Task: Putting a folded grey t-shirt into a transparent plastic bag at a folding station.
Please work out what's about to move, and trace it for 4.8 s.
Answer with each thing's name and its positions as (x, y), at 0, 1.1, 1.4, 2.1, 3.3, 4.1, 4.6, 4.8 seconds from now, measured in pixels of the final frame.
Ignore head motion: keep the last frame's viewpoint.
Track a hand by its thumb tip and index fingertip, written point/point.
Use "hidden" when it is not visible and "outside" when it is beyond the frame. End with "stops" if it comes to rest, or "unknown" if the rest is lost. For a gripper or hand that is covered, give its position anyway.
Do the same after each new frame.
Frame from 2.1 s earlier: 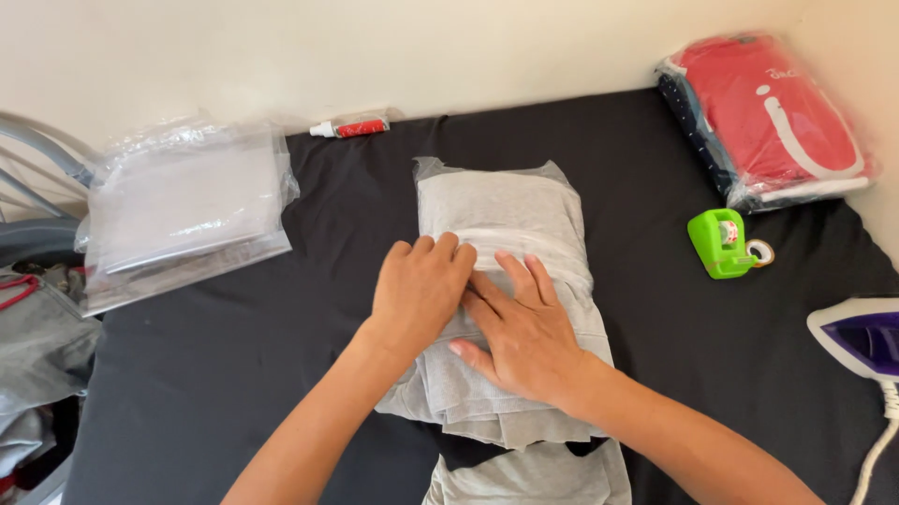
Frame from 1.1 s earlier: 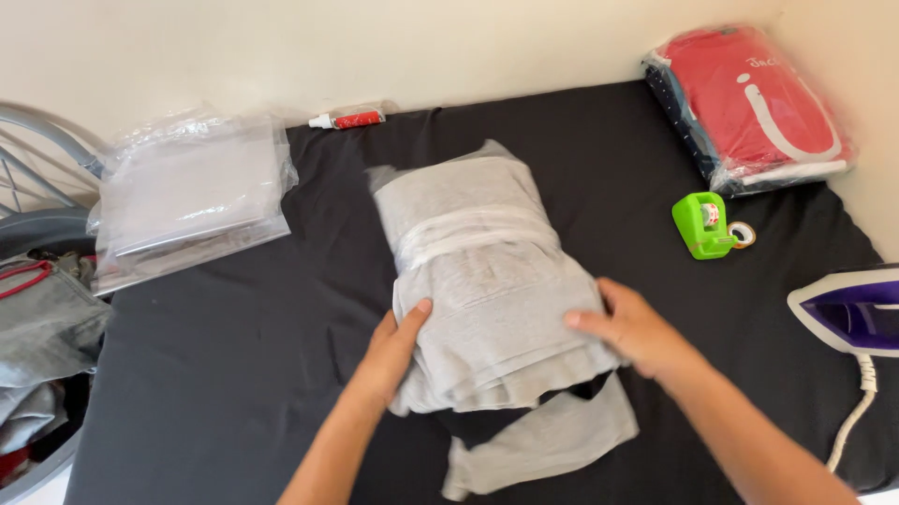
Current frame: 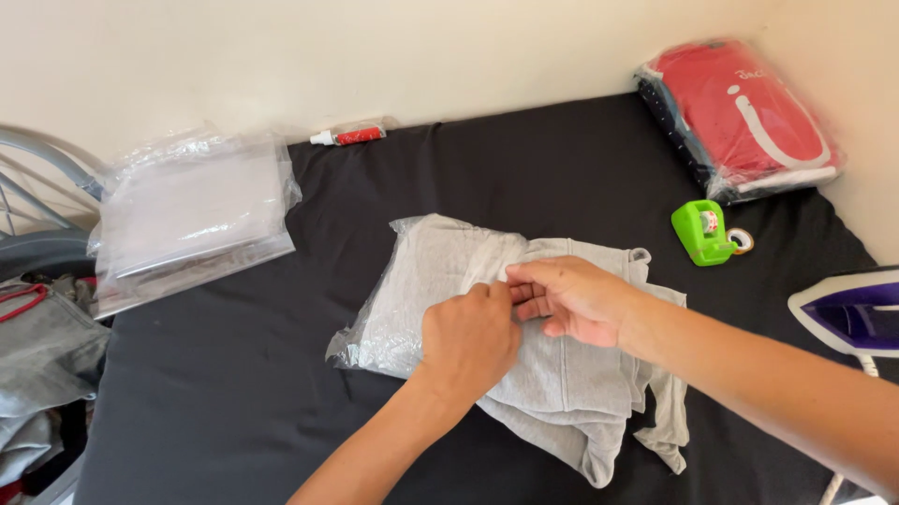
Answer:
folded grey t-shirt bundle: (520, 337) (509, 329) (514, 335) (525, 338) (524, 327) (536, 323) (540, 322) (532, 332)
transparent plastic bag: (426, 292) (430, 304) (436, 305) (423, 307) (434, 301) (441, 300) (443, 304) (436, 313)
left hand: (505, 321)/(493, 312) (381, 259)/(366, 285) (376, 263)/(358, 290) (480, 286)/(484, 254) (476, 286)/(476, 254) (504, 378)/(487, 384) (488, 385)/(485, 385) (491, 389)/(488, 389)
right hand: (513, 271)/(506, 288) (546, 256)/(502, 294) (532, 307)/(513, 310) (520, 319)/(522, 307) (559, 270)/(573, 265) (535, 408)/(514, 382) (518, 405)/(509, 376) (514, 395)/(495, 371)

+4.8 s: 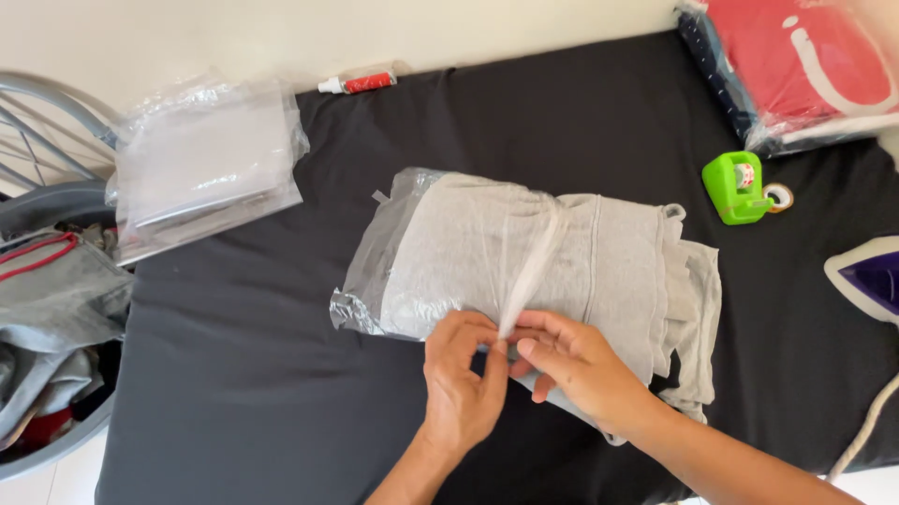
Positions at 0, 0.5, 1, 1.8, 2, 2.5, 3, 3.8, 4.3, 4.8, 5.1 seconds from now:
folded grey t-shirt bundle: (545, 281) (547, 279) (540, 284) (561, 284) (561, 280) (571, 276) (571, 265) (550, 278) (543, 288) (552, 296) (543, 290)
transparent plastic bag: (447, 260) (451, 259) (453, 267) (469, 279) (464, 278) (467, 274) (477, 273) (453, 253) (504, 192) (514, 199) (513, 201)
left hand: (499, 336)/(496, 336) (454, 346)/(433, 327) (361, 276)/(366, 297) (359, 281)/(357, 300) (420, 280)/(361, 251) (550, 314)/(541, 256) (549, 317)/(535, 256) (467, 329)/(482, 335) (540, 263)/(545, 254) (575, 261)/(577, 257) (590, 289)/(587, 292)
right hand: (524, 343)/(506, 319) (533, 366)/(515, 340) (517, 351)/(515, 340) (624, 350)/(653, 360) (585, 366)/(599, 359) (592, 372)/(611, 377) (623, 357)/(632, 361) (637, 201)/(630, 202) (611, 242)/(605, 234) (587, 258)/(593, 245) (600, 239)/(609, 237)

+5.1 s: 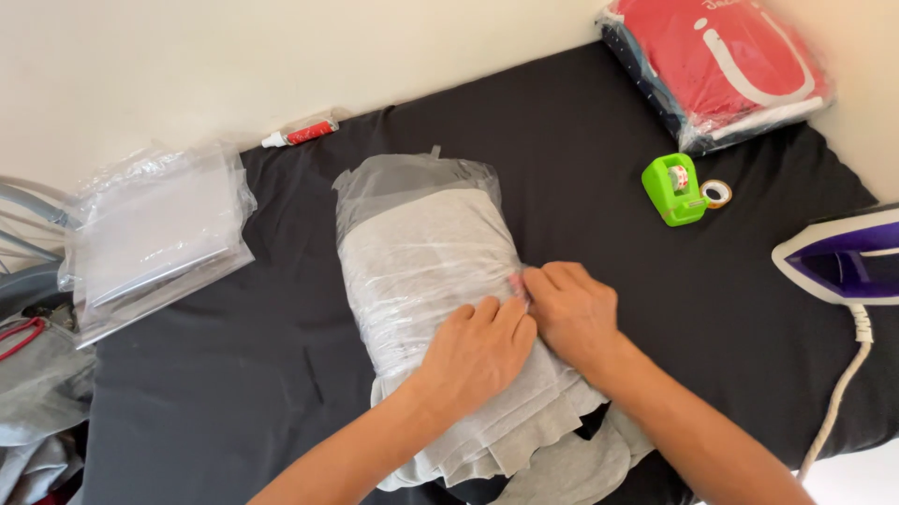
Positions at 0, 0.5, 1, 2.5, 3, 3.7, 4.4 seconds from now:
folded grey t-shirt bundle: (471, 344) (475, 346) (485, 358) (497, 344) (500, 317) (501, 336) (474, 386)
transparent plastic bag: (428, 260) (445, 259) (479, 266) (402, 267) (416, 245) (404, 249) (438, 293)
left hand: (514, 337)/(509, 341) (512, 346)/(511, 346) (507, 423)/(488, 384) unknown
right hand: (522, 283)/(529, 280) (553, 328)/(564, 330) (582, 339)/(577, 331) (507, 443)/(483, 393) (527, 475)/(504, 441) (550, 245)/(542, 235) (577, 385)/(570, 372)

